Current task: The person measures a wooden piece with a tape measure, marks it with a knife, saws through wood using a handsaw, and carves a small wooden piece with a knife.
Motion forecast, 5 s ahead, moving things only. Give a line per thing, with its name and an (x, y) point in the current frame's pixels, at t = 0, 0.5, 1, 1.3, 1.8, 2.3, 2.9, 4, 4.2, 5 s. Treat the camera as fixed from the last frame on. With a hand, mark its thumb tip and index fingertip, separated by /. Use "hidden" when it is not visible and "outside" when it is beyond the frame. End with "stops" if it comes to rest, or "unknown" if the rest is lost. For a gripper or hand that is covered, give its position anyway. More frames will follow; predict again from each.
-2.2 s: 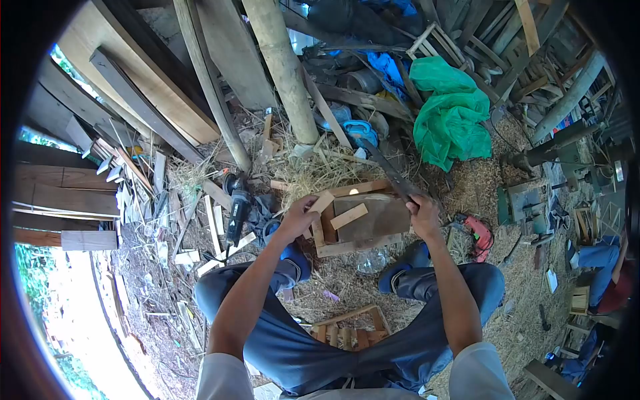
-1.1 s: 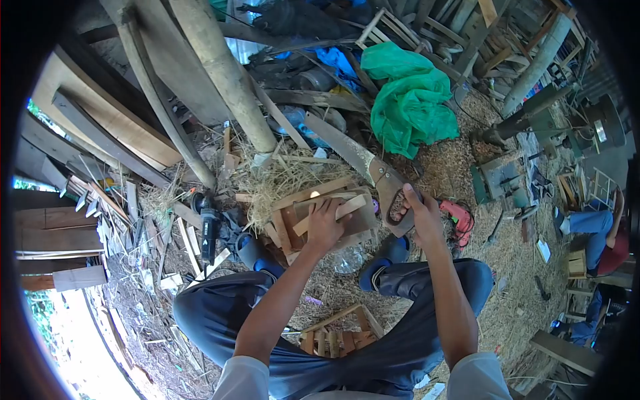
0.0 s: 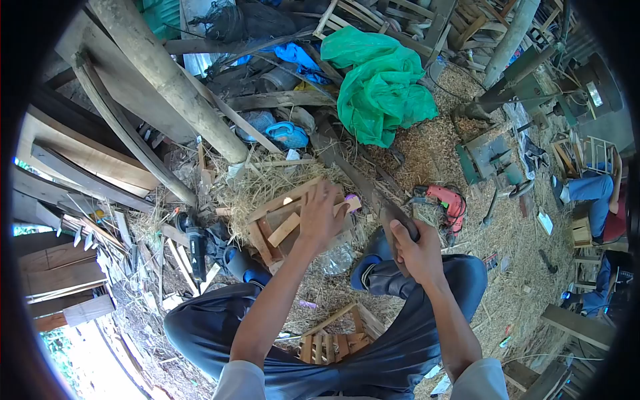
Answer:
small flat wooden piece: (343, 207) (347, 205) (350, 205) (351, 206) hidden hidden (350, 207) (354, 218) (354, 219) (376, 206)
handsaw: (372, 195) (370, 212) (352, 183) (347, 177) (343, 185) (359, 208) (406, 168) (372, 176) stops
left hand: (344, 205)/(339, 192) (336, 189)/(327, 175) (338, 191)/(328, 178) (340, 192)/(326, 175) (340, 195)/(330, 185) (335, 189)/(329, 183) (352, 213)/(348, 198) (356, 213)/(352, 218) (351, 212)/(352, 217) (380, 205)/(370, 205)
right hand: (395, 223)/(396, 239) (384, 233)/(396, 251) (353, 181)/(375, 198) (353, 183)/(360, 187) (334, 184)/(351, 191) (358, 220)/(371, 229) (434, 192)/(431, 198) (360, 208)/(352, 213) (356, 210)/(349, 216) (383, 216)/(379, 208)

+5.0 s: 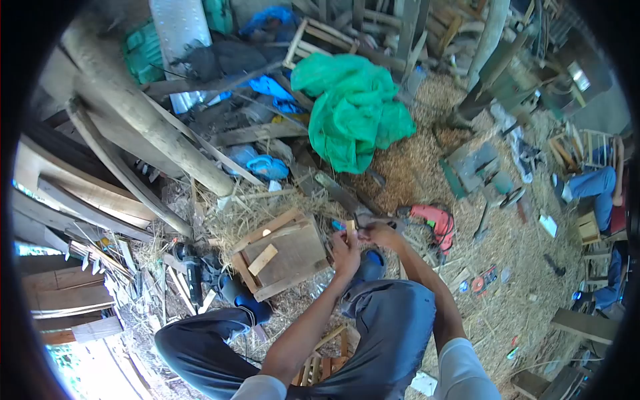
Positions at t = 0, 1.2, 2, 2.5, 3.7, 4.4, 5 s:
small flat wooden piece: (351, 233) (192, 262) (173, 282) (178, 270) (185, 267) stops
carving knife: (362, 233) (198, 271) (176, 256) (200, 265) (164, 285) (159, 280) (163, 280)
left hand: (353, 232)/(345, 232) (184, 283)/(206, 271) (160, 278)/(174, 246) (177, 279)/(177, 240) (180, 290)/(191, 257) (181, 284)/(188, 250) (175, 287)/(195, 255)
right hand: (363, 242)/(359, 233) (213, 264)/(215, 262) (187, 268)/(185, 255) (204, 266)/(199, 244) (186, 295)/(154, 258) (184, 288)/(149, 263) (183, 291)/(153, 255)

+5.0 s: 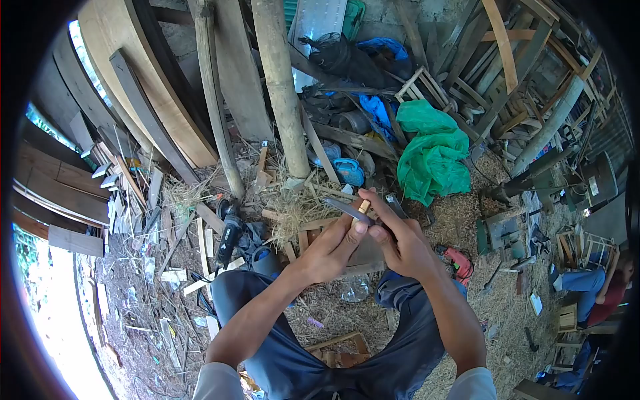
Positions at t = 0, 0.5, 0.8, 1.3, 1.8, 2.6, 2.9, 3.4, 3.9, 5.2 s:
small flat wooden piece: (362, 210) (360, 207) (360, 209) (360, 214) (365, 210) (365, 207) (365, 212) (369, 212) (364, 210) (351, 217)
carving knife: (355, 213) (350, 203) (349, 205) (362, 200) (357, 209) (354, 202) (356, 199) (384, 174) (387, 176) (360, 204)
left hand: (363, 223)/(363, 208) (360, 215)/(367, 200) (361, 218)/(365, 200) (363, 219)/(363, 198) (364, 221)/(370, 207) (364, 218)/(368, 211) (364, 217)/(368, 206) (369, 221)/(373, 193) (362, 218)/(362, 188) (366, 224)/(356, 186)
right hand: (371, 229)/(367, 187) (370, 223)/(363, 189) (371, 225)/(362, 193) (379, 219)/(372, 191) (374, 225)/(369, 191) (374, 220)/(367, 188) (377, 219)/(369, 193) (388, 201)/(390, 177) (395, 200)/(394, 175) (377, 220)/(373, 188)

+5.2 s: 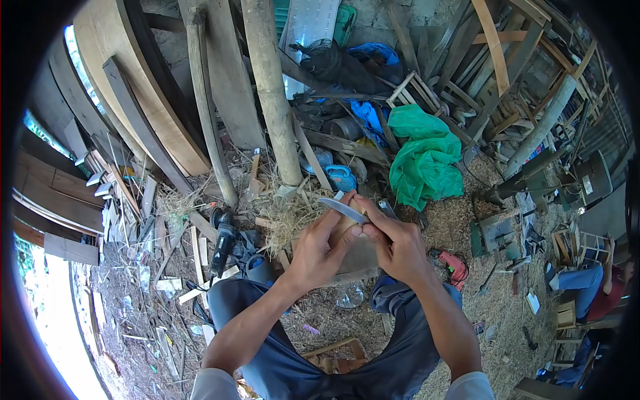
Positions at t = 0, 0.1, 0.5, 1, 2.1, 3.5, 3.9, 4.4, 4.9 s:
small flat wooden piece: (342, 226) (341, 227) (345, 226) (345, 226) (350, 212) (345, 220) (343, 230) (334, 234) (339, 231)
carving knife: (351, 213) (349, 212) (351, 207) (350, 204) (358, 188) (404, 187) (368, 208) (356, 219) (363, 213)
left hand: (357, 233)/(347, 196) (356, 232)/(347, 195) (361, 233)/(352, 195) (360, 232)/(350, 195) (358, 226)/(346, 190) (346, 229)/(346, 194) (352, 239)/(350, 210) (345, 243)/(333, 227) (349, 240)/(334, 222)
right hand: (369, 229)/(364, 197) (366, 228)/(362, 197) (366, 223)/(364, 196) (364, 221)/(362, 198) (362, 212)/(360, 196) (395, 208)/(385, 190) (377, 234)/(363, 199) (366, 242)/(355, 202) (369, 240)/(362, 199)

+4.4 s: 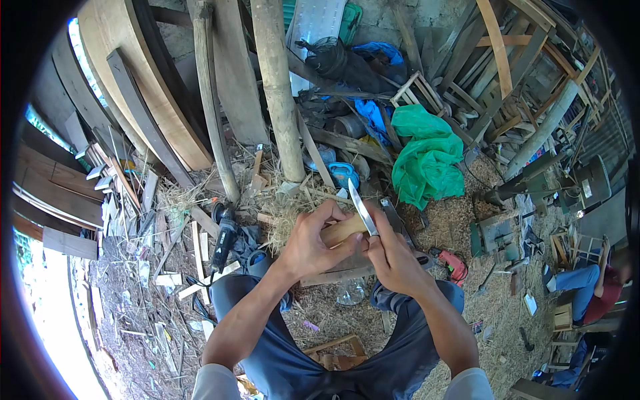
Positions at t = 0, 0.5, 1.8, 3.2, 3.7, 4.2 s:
small flat wooden piece: (343, 230) (348, 226) (348, 226) (351, 217) (361, 224) (363, 240)
carving knife: (365, 215) (372, 209) (372, 211) (404, 194) (387, 205) (404, 201)
left hand: (354, 239)/(341, 222) (357, 236)/(343, 218) (357, 237)/(346, 218) (359, 228)/(347, 212) (360, 227)/(354, 223) (363, 229)/(361, 240)
right hand: (375, 237)/(364, 199) (378, 235)/(371, 196) (379, 235)/(372, 201) (399, 218)/(386, 199) (375, 221)/(371, 207) (384, 219)/(381, 218)

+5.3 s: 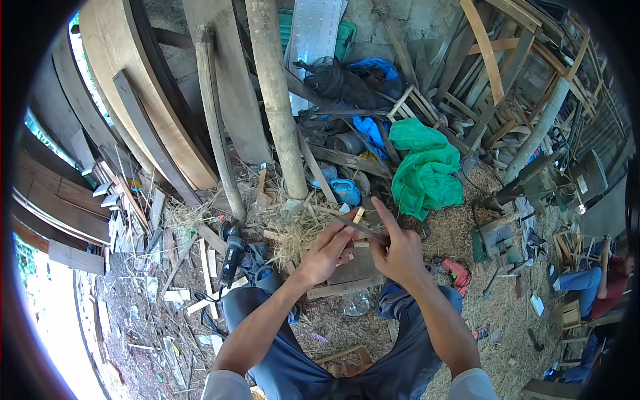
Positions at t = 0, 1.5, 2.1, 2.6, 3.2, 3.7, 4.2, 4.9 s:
carving knife: (366, 231) (349, 219) (351, 209) (351, 224) (352, 218) (353, 212) stops
left hand: (349, 228)/(356, 215) (357, 230)/(351, 203) (352, 229)/(347, 206) (353, 237)/(349, 209) (349, 226)/(346, 195) (353, 228)/(348, 201) (359, 228)/(355, 217) (360, 227)/(357, 212)
right hand: (370, 238)/(377, 202) (364, 233)/(366, 201) (363, 228)/(363, 201) (362, 237)/(363, 200) (366, 240)/(368, 198) (366, 238)/(368, 200) (362, 231)/(370, 209) (362, 230)/(368, 215)

